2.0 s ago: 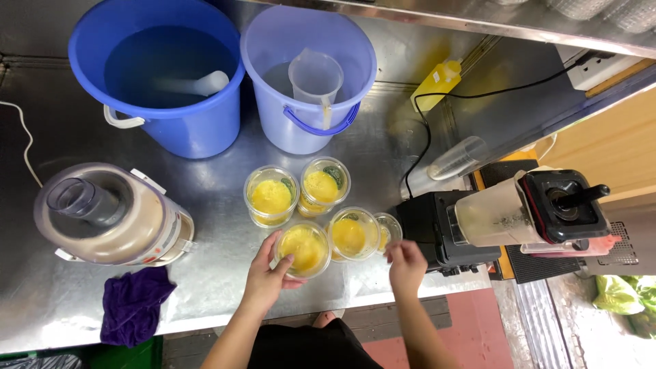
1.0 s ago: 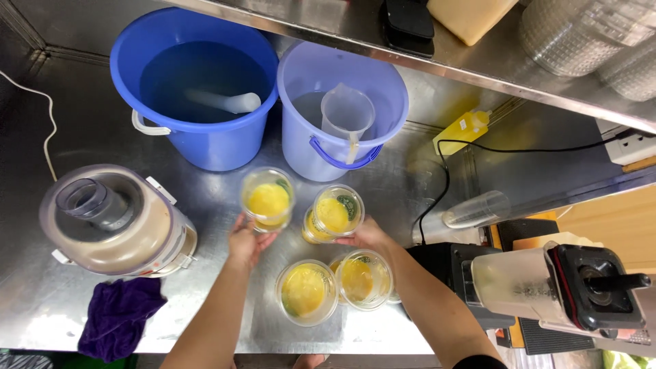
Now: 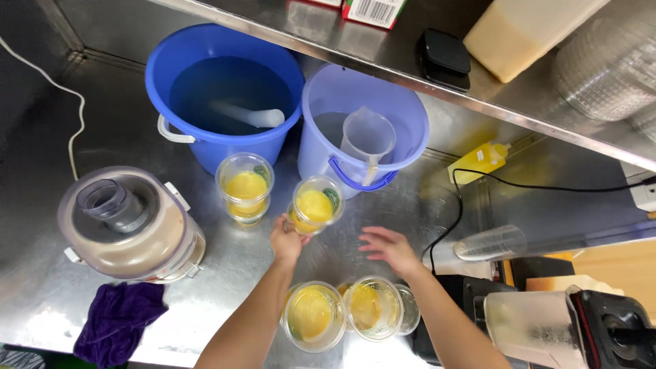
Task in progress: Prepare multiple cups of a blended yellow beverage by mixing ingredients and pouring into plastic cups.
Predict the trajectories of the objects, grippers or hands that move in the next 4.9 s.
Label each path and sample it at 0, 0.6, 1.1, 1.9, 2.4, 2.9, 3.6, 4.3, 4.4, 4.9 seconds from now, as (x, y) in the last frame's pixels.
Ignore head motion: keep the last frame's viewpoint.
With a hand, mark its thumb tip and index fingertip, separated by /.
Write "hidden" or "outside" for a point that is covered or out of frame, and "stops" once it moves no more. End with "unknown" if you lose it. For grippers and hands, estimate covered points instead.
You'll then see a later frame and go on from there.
stack of clear cups with yellow juice: (314, 207) (287, 167) stops
stack of clear cups with yellow juice: (313, 315) (313, 315) (312, 314) (284, 218) (277, 223) stops
stack of clear cups with yellow juice: (369, 306) (369, 306) (357, 274) (331, 206) stops
single clear cup with yellow juice: (404, 310) (404, 310) (404, 310) (404, 310) (392, 296) (361, 217) stops
purple cloth: (118, 323) (118, 323) (118, 323) (118, 323) (118, 323) (118, 323) (325, 281) (218, 306) (187, 303) (187, 323)
clear blender jar: (531, 326) (531, 326) (531, 326) (531, 326) (531, 326) (531, 326) (531, 326) (531, 326) (531, 326) (505, 332)
black blender lid with tamper: (618, 332) (618, 332) (618, 332) (618, 332) (618, 332) (618, 332) (618, 332) (618, 332) (618, 332) (530, 312)
left hand: (291, 221)/(289, 214) (280, 200)/(281, 199) (280, 310)/(286, 295) (270, 230)/(271, 222) (263, 279)/(266, 272) (222, 322)/(227, 316) (367, 299)/(348, 272) (209, 347)/(232, 321) (188, 341)/(206, 313) outside/(535, 351)
right hand: (371, 237)/(364, 230) (371, 333)/(374, 322) (352, 298)/(350, 285) (336, 229)/(342, 223) (403, 303)/(402, 294) (363, 241)/(365, 234) (388, 368)/(383, 363) outside/(624, 368) outside/(609, 359) outside/(529, 356)

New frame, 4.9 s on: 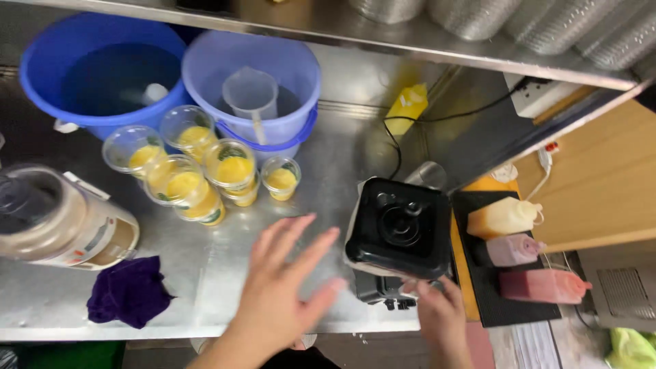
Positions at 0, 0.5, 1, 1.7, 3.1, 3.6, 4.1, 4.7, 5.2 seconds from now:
clear blender jar: (384, 251) (303, 274) (297, 275) (336, 262) (261, 279) stops
black blender lid with tamper: (400, 227) (271, 266) (230, 268) (144, 263) stops
large plastic cup of mango pulp: hidden hidden hidden outside outside (97, 265) (144, 263) (213, 233) (198, 243)
clear plastic cup lid: hidden hidden hidden outside outside (87, 259) (128, 259) (173, 224) (170, 234)
left hand: (331, 280)/(327, 235) (303, 284)/(272, 255) (191, 276)/(216, 255) (129, 301)/(133, 298) outside (78, 311)/(118, 226) (108, 279)/(150, 187) (189, 219)/(226, 215) (188, 221)/(225, 216)
right hand: (423, 286)/(416, 272) (310, 312)/(310, 303) (320, 315)/(314, 307) (380, 288)/(379, 275) (128, 323)/(125, 311) (137, 297)/(137, 261) (196, 298)/(205, 273) (160, 276)/(160, 218) (170, 278)/(131, 219)

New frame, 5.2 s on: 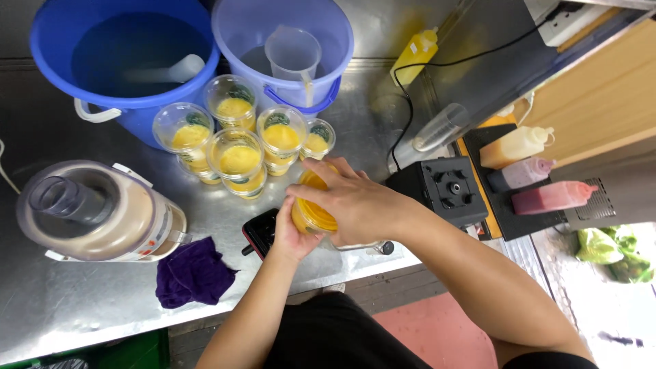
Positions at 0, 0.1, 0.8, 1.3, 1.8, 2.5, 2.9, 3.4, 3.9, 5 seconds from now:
large plastic cup of mango pulp: (313, 210) (312, 211) (318, 219) (322, 219) (324, 219) (336, 221) (350, 218) (367, 216) (376, 215) (375, 217)
clear plastic cup lid: (320, 202) (320, 203) (381, 220) (392, 224) (394, 223) (395, 213) (393, 213) (391, 214) (387, 220) (399, 217)
left hand: (290, 193)/(319, 184) (291, 195)/(318, 187) (291, 207)/(309, 205) (292, 204)/(296, 203) (302, 204)/(298, 202) (318, 208)/(307, 204) (336, 209)/(318, 198) (356, 212)/(338, 195) (366, 214)/(352, 193) (364, 221)/(350, 197)
right hand: (345, 237)/(291, 193) (342, 243)/(293, 193) (361, 253)/(368, 191) (368, 253)/(382, 194) (370, 256)/(383, 193) (379, 238)/(391, 184) (377, 238)/(388, 187) (374, 238)/(385, 190) (367, 246)/(376, 195) (376, 251)/(397, 187)

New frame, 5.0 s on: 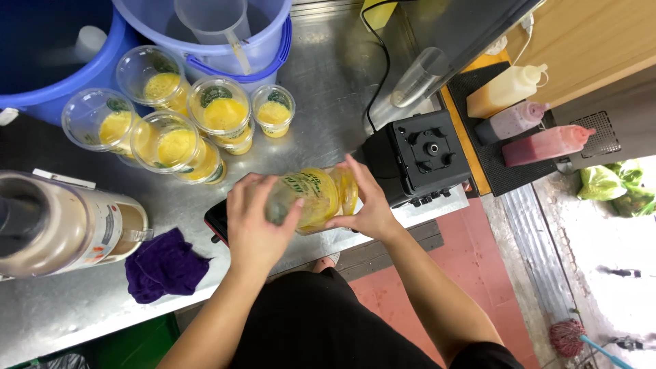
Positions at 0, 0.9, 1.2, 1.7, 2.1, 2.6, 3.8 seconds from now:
large plastic cup of mango pulp: (301, 199) (271, 209) (262, 229) (225, 245) (195, 233) (181, 256) (148, 55)
clear plastic cup lid: (347, 191) (375, 170) (354, 149) (321, 152) stops
clear plastic measuring jug: (212, 16) (212, 16) (212, 16) (212, 16) (212, 16) (210, 4) outside
left hand: (298, 202)/(276, 177) (229, 218)/(256, 198) (222, 237)/(249, 214) (204, 235)/(220, 222) (174, 233)/(194, 218) (153, 248)/(174, 232) (85, 64)/(122, 64)
right hand: (325, 229)/(342, 156) (412, 157)/(372, 141) (381, 131)/(355, 129) (366, 155)/(369, 145) (275, 148)/(277, 135) (226, 33)/(228, 26) outside

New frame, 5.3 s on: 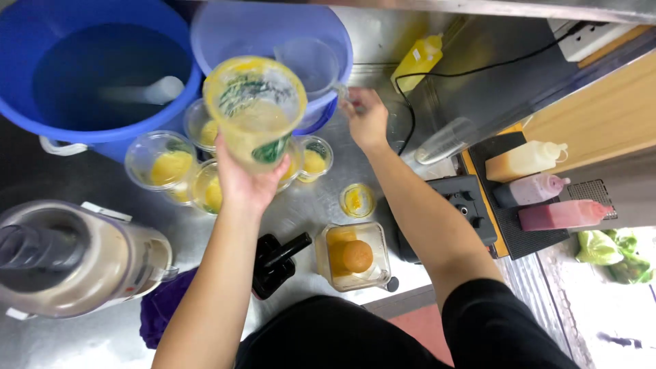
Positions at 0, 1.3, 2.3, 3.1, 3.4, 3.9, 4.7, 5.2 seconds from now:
large plastic cup of mango pulp: (256, 115) (334, 208) (363, 251) (358, 252) (338, 251) (335, 240) (324, 241) (321, 232)
clear plastic cup lid: (357, 200) (379, 198) (377, 246) (362, 227) (344, 229) (342, 219) (335, 216) (325, 207)
clear plastic measuring jug: (308, 68) (294, 71) stops
left hand: (219, 131)/(256, 119) (295, 207)/(323, 199) (321, 220)/(341, 211) (236, 307)/(246, 288) (227, 295)/(238, 279) (208, 294)/(218, 280) (284, 236)/(300, 223) (290, 215)/(320, 205)
right hand: (349, 104)/(352, 99) (399, 236)/(400, 205) (403, 298)/(353, 240) (385, 283)/(333, 246) (363, 286)/(319, 235) (353, 275)/(319, 220) (349, 266)/(304, 207) (355, 281)/(290, 219)

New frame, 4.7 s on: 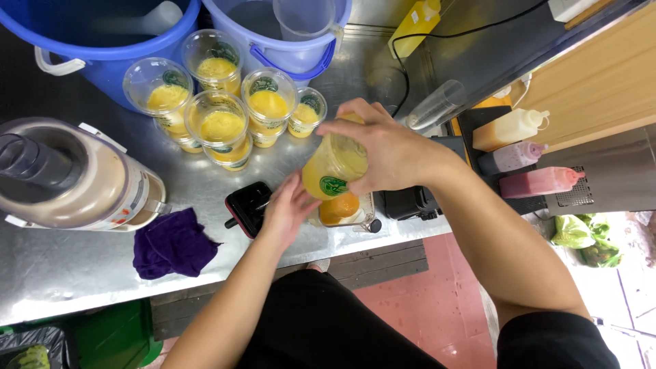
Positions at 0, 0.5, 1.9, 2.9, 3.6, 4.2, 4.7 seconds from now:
large plastic cup of mango pulp: (334, 164) (326, 168) (291, 194) (339, 207) (322, 219) outside outside
clear plastic cup lid: (348, 131) (334, 139) (376, 194) (384, 205) (402, 192) outside hidden
left hand: (291, 177)/(305, 170) (298, 155)/(326, 152) (279, 175)/(275, 172) (348, 220)/(335, 185) (327, 252)/(293, 218) outside outside
right hand: (356, 190)/(319, 129) (360, 203)/(305, 138) (362, 229)/(368, 163) (372, 243)/(377, 181) (415, 212)/(410, 163) outside (144, 334)/(129, 318)

